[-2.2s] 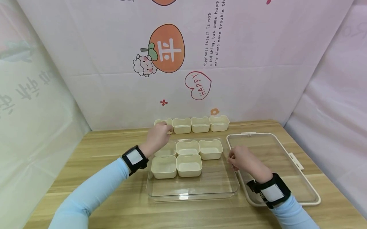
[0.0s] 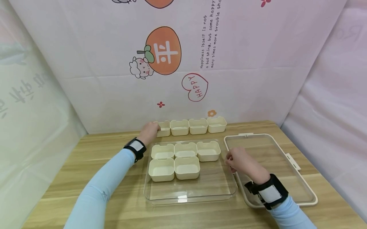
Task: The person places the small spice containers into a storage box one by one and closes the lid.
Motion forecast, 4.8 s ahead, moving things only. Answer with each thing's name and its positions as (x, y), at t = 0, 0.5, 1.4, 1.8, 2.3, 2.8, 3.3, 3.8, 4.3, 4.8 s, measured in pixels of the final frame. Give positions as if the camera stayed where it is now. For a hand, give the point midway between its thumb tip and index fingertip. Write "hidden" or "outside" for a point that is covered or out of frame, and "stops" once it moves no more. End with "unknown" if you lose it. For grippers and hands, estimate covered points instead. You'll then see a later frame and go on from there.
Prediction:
small cream spice container: (162, 128) (162, 126) (163, 125) (169, 129) (180, 134) (192, 142) (204, 149) (208, 153) (212, 159) (214, 163)
left hand: (161, 131) (160, 130) (162, 132) (166, 138) (175, 144) (185, 151) (196, 156) (201, 162) (205, 167) (207, 171)

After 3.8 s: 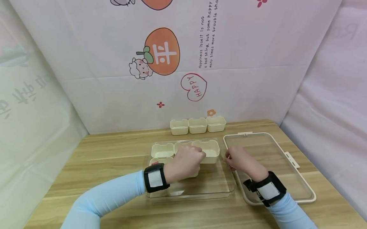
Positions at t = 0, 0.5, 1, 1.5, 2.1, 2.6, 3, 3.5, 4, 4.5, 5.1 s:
small cream spice container: (207, 151) (211, 157) (213, 162) (213, 162) (213, 164) stops
left hand: (200, 160) (204, 165) (206, 169) (206, 169) (208, 170) (209, 170) (209, 170) (212, 170) (207, 156) (195, 134) (184, 125)

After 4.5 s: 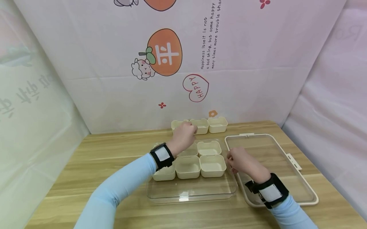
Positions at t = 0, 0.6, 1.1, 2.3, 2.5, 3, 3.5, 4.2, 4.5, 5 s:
small cream spice container: (178, 125) (178, 125) (178, 125) (184, 127) (184, 126) (183, 123) (179, 126) (173, 136) (170, 141) (167, 150)
left hand: (197, 135) (186, 125) (184, 123) (183, 125) (183, 124) (179, 126) (173, 134) (165, 147) (162, 153) (160, 163)

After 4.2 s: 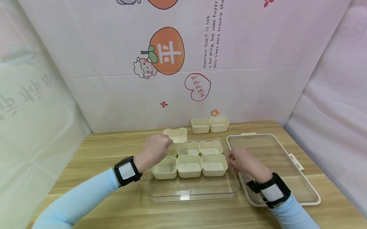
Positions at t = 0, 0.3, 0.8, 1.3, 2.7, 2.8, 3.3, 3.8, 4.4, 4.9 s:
small cream spice container: (175, 136) (174, 141) (170, 149) (168, 160) (167, 181) (166, 182) (165, 183) stops
left hand: (167, 146) (164, 152) (162, 162) (159, 171) (158, 194) (157, 194) (157, 195) (155, 196) (156, 196) (160, 192)

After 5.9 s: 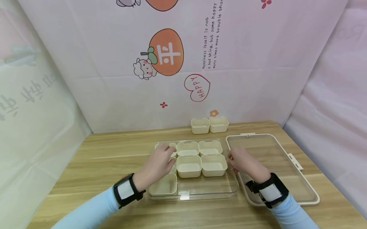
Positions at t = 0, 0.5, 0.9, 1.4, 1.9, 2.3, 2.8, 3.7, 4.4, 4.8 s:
left hand: (179, 156) (183, 142) (189, 131) (193, 125) (197, 122) (198, 123) (202, 126) (204, 123) (202, 121) (197, 122)

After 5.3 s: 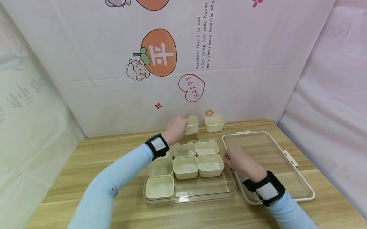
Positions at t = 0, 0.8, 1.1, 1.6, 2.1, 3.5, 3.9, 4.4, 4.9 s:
small cream spice container: (190, 125) (181, 134) (180, 140) (181, 149) (184, 157) (189, 180) stops
left hand: (187, 128) (172, 142) (170, 149) (168, 159) (173, 170) (176, 191) (177, 193) stops

